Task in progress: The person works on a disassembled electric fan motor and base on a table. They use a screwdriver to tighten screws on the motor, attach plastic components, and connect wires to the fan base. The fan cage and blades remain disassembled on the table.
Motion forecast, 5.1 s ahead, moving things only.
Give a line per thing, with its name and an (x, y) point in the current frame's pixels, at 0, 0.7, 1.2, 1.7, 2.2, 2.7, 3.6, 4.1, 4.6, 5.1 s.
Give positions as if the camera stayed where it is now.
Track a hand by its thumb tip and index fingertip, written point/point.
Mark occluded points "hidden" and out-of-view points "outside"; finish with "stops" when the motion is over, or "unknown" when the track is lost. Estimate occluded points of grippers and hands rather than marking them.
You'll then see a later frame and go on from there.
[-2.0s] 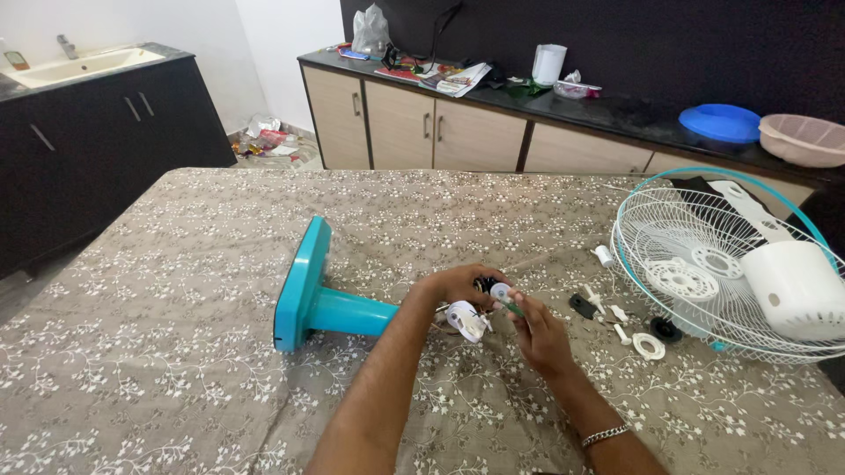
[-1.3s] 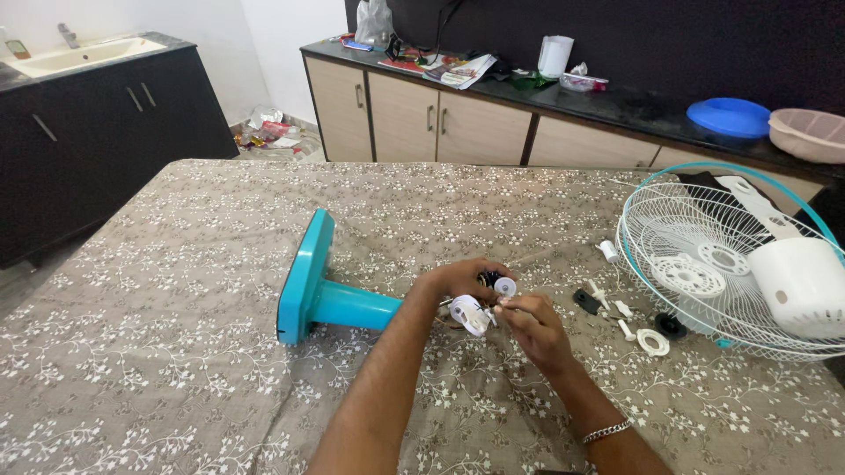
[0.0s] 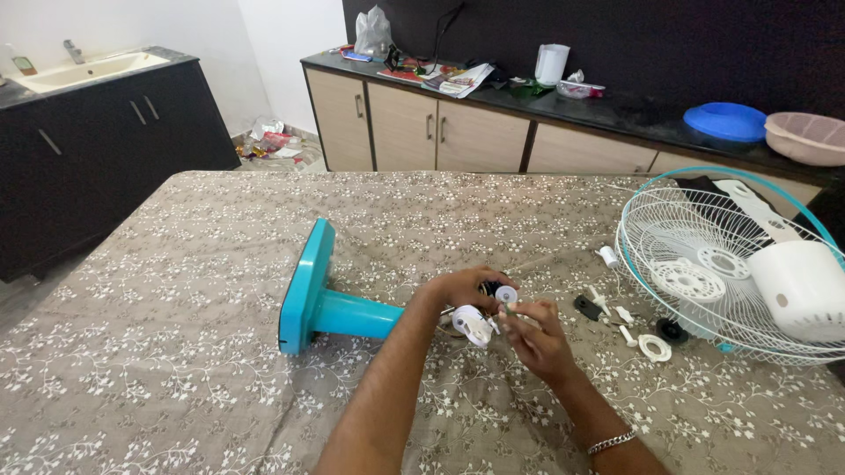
green-handled screwdriver: (518, 315) (531, 309) (539, 306) (526, 311) hidden hidden (604, 352) (590, 373) stops
fan motor with white bracket: (490, 293) (488, 293) (489, 293) (489, 292) (488, 294) (488, 293) (501, 318) (486, 320) stops
left hand: (495, 313)/(513, 287) (493, 316)/(513, 287) (497, 317)/(512, 289) (497, 314)/(515, 288) (496, 316)/(513, 290) (491, 317)/(513, 288) (486, 350)/(517, 330) (447, 292)/(435, 293) (367, 330)/(335, 341) (370, 304)/(352, 306)
right hand: (505, 329)/(503, 316) (512, 323)/(507, 307) (539, 310)/(544, 295) (528, 319)/(531, 297) (513, 323)/(510, 309) (504, 329)/(495, 315) (579, 347)/(582, 337) (539, 336)/(549, 314) (478, 317)/(471, 271) (473, 313)/(484, 290)

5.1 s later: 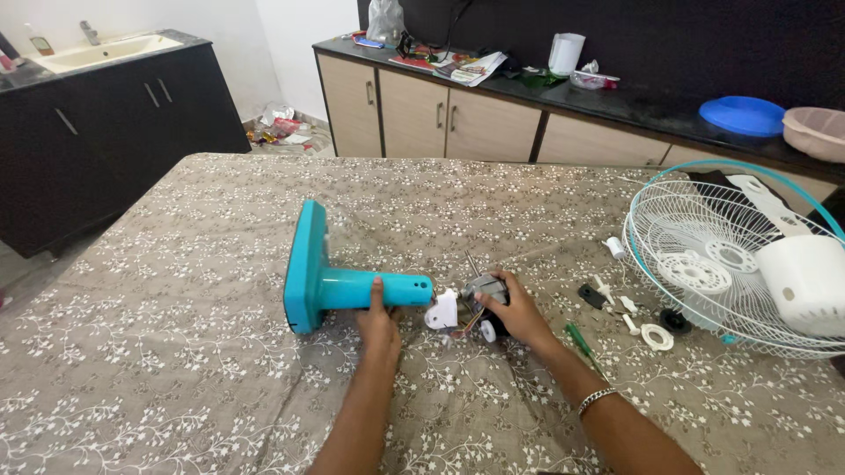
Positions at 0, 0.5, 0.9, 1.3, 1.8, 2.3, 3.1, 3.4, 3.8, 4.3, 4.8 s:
left hand: (379, 283)/(361, 285) (389, 291)/(376, 297) (499, 352)/(494, 290) (478, 333)/(485, 287) (474, 329)/(457, 283) (382, 278)/(368, 283) (427, 289)/(411, 285) (475, 325)/(464, 279) (471, 319)/(471, 279) (470, 322)/(475, 282) (459, 326)/(460, 273)
right hand: (478, 295)/(490, 275) (496, 277)/(494, 273) (522, 282)/(504, 286) (506, 299)/(508, 291) (504, 297)/(509, 286) (479, 307)/(472, 268) (481, 276)/(502, 263) (489, 317)/(519, 269) (497, 314)/(511, 284) (511, 303)/(512, 299) (582, 283)/(588, 274)

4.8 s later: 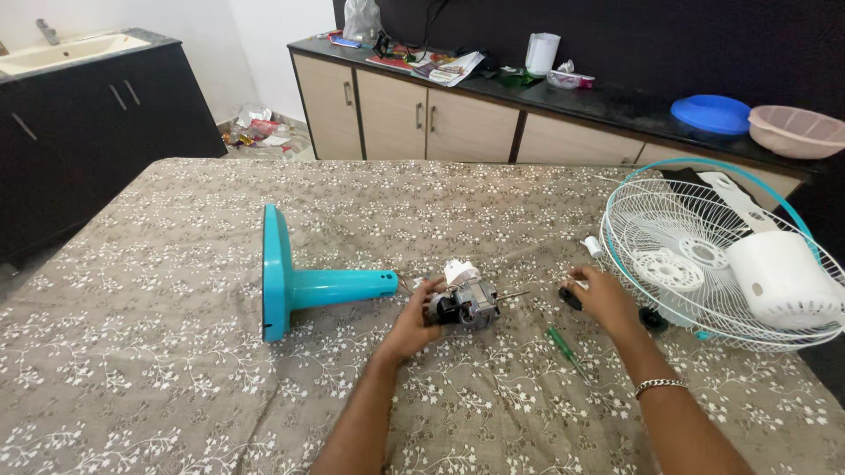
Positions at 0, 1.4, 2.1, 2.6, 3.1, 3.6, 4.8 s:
black plastic gearbox cover: (570, 297) (461, 318) (456, 317) (455, 313) (467, 322) (538, 280) (553, 301)
white plastic gear shaft: (587, 294) (587, 294) (587, 294) (587, 294) (587, 294) (587, 294) (489, 306)
left hand: (444, 337)/(443, 282) (456, 333)/(450, 319) (450, 331)/(454, 311) (449, 328)/(453, 307) (445, 338)/(442, 310) (423, 299)/(422, 303) (471, 316)/(470, 289)
right hand: (565, 288)/(571, 278) (481, 326)/(475, 316) (464, 340)/(460, 324) (464, 341)/(460, 323) (465, 340)/(477, 316) (539, 280)/(544, 275) (495, 312)/(496, 299)

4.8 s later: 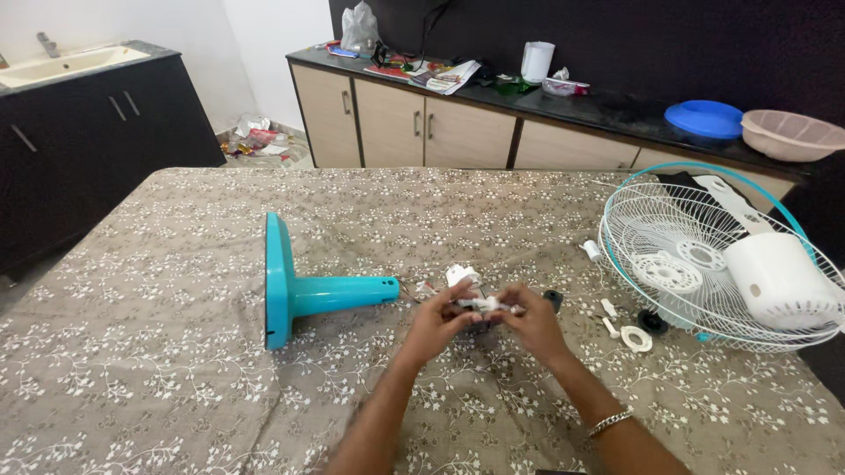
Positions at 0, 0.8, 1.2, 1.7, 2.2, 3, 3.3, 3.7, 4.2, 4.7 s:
white plastic gear shaft: (488, 305) (466, 323) (467, 322) (470, 331) (475, 318) (505, 294) (514, 290) (498, 293) (478, 313) (474, 318)
left hand: (471, 315)/(470, 288) (467, 331)/(468, 313) (463, 331)/(463, 312) (475, 343)/(471, 324) (461, 326)/(455, 307) (458, 319)/(450, 293) (459, 321)/(452, 300) (463, 311)/(450, 294) (459, 315)/(444, 291) (457, 322)/(443, 291)
right hand: (495, 311)/(496, 297) (485, 328)/(478, 319) (485, 329)/(480, 320) (485, 327)/(482, 341) (490, 321)/(484, 317) (518, 305)/(517, 303) (520, 305)/(520, 300) (509, 308)/(512, 305) (490, 325)/(491, 319) (481, 332)/(483, 328)

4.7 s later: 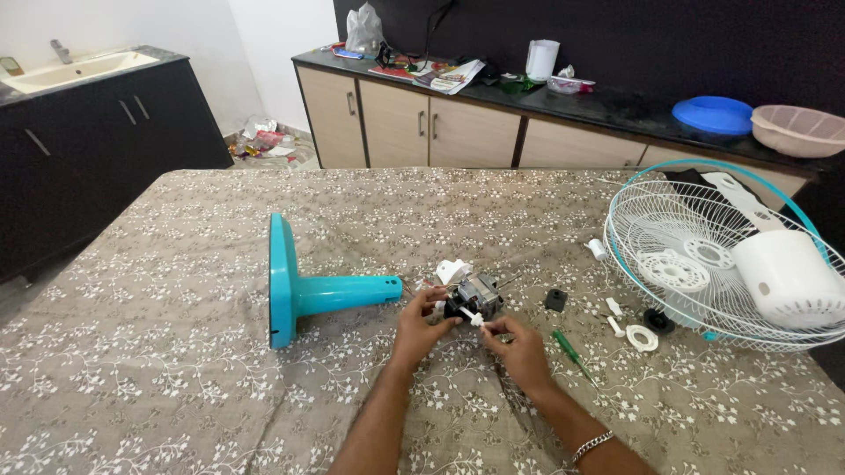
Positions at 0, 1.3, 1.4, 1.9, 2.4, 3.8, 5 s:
right hand: (484, 333)/(485, 330) (471, 334)/(473, 325) (471, 333)/(473, 325) (471, 333)/(470, 327) (465, 329)/(469, 321) (462, 314)/(461, 331) (464, 307)/(456, 325)

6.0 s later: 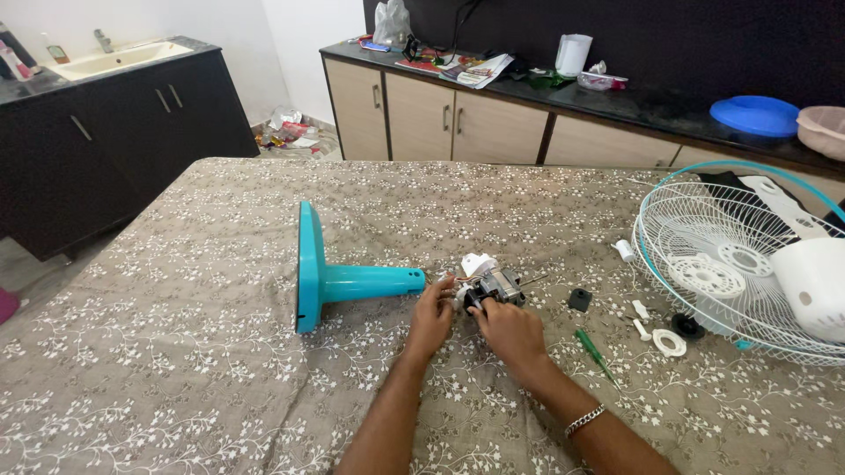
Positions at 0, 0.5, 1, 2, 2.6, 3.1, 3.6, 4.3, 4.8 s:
black plastic gearbox cover: (580, 300) (580, 300) (580, 300) (583, 292) (503, 292) (480, 306) (480, 300) (474, 300) (469, 300)
left hand: (450, 304)/(455, 283) (458, 301)/(458, 286) (456, 302)/(456, 292) (487, 317)/(474, 286) (479, 323)/(462, 281) (472, 317)/(471, 304) (469, 313)/(469, 294) (471, 316)/(474, 287) (477, 313)/(468, 283)
right hand: (475, 309)/(490, 314) (477, 306)/(482, 321) (478, 309)/(471, 323) (567, 299)/(578, 279) (510, 291)/(503, 283) (494, 315)/(483, 299) (490, 314)/(495, 303) (483, 330)/(480, 305) (587, 306)/(593, 306)

